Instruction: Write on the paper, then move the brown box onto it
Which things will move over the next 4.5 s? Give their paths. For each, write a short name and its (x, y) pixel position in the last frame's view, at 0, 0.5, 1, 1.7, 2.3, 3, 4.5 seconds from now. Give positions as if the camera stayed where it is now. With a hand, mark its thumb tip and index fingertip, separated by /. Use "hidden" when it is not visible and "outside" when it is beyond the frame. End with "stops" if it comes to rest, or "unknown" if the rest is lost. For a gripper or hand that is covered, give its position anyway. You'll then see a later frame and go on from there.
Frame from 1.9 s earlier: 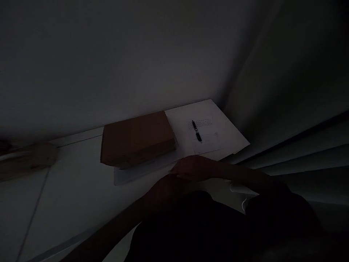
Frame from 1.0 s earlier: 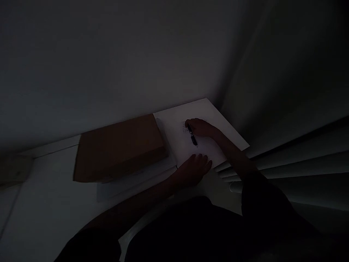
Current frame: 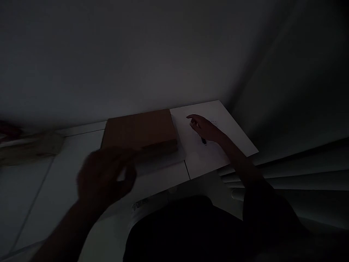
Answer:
brown cardboard box: (141, 134) (140, 137) (141, 135) (50, 172) (56, 180) (77, 171) (77, 171)
black pen: (203, 138) (203, 138) (203, 138) (203, 138) (203, 138) (203, 138) (207, 122)
left hand: (132, 160)/(137, 150) (107, 151)/(97, 134) (100, 152)/(101, 136) outside outside outside (206, 169)/(211, 161)
right hand: (190, 124)/(186, 118) (162, 131)/(166, 114) (158, 131)/(164, 114) (49, 162)/(74, 135) (48, 174)/(73, 148) (93, 147)/(101, 138) (200, 120)/(203, 115)

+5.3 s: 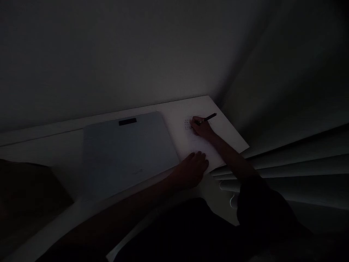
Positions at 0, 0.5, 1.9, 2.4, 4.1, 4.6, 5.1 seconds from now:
brown cardboard box: (27, 198) (27, 198) (27, 198) (27, 198) (27, 198) (5, 203) (1, 206)
black pen: (206, 119) (205, 119) (201, 127) (194, 131) stops
right hand: (190, 121)/(194, 127) (189, 121)/(194, 128) (191, 119)/(192, 119) (195, 123)/(189, 121) (49, 180)/(46, 161) outside outside

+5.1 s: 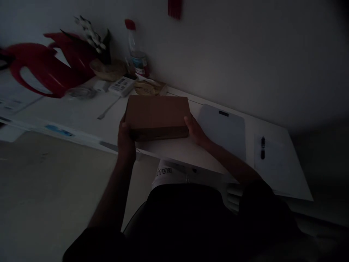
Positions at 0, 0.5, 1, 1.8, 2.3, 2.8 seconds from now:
brown cardboard box: (158, 117) (154, 115) (185, 106) (228, 122) (230, 123) (238, 125)
left hand: (125, 122)/(130, 113) (123, 120)/(128, 111) (170, 107)/(171, 98) (219, 118)/(219, 109) (218, 120)/(216, 111) (220, 121)/(211, 106)
right hand: (186, 115)/(181, 108) (186, 114)/(182, 105) (231, 114)/(222, 102) (267, 133)/(257, 123) (262, 133)/(253, 123) (271, 133)/(264, 122)

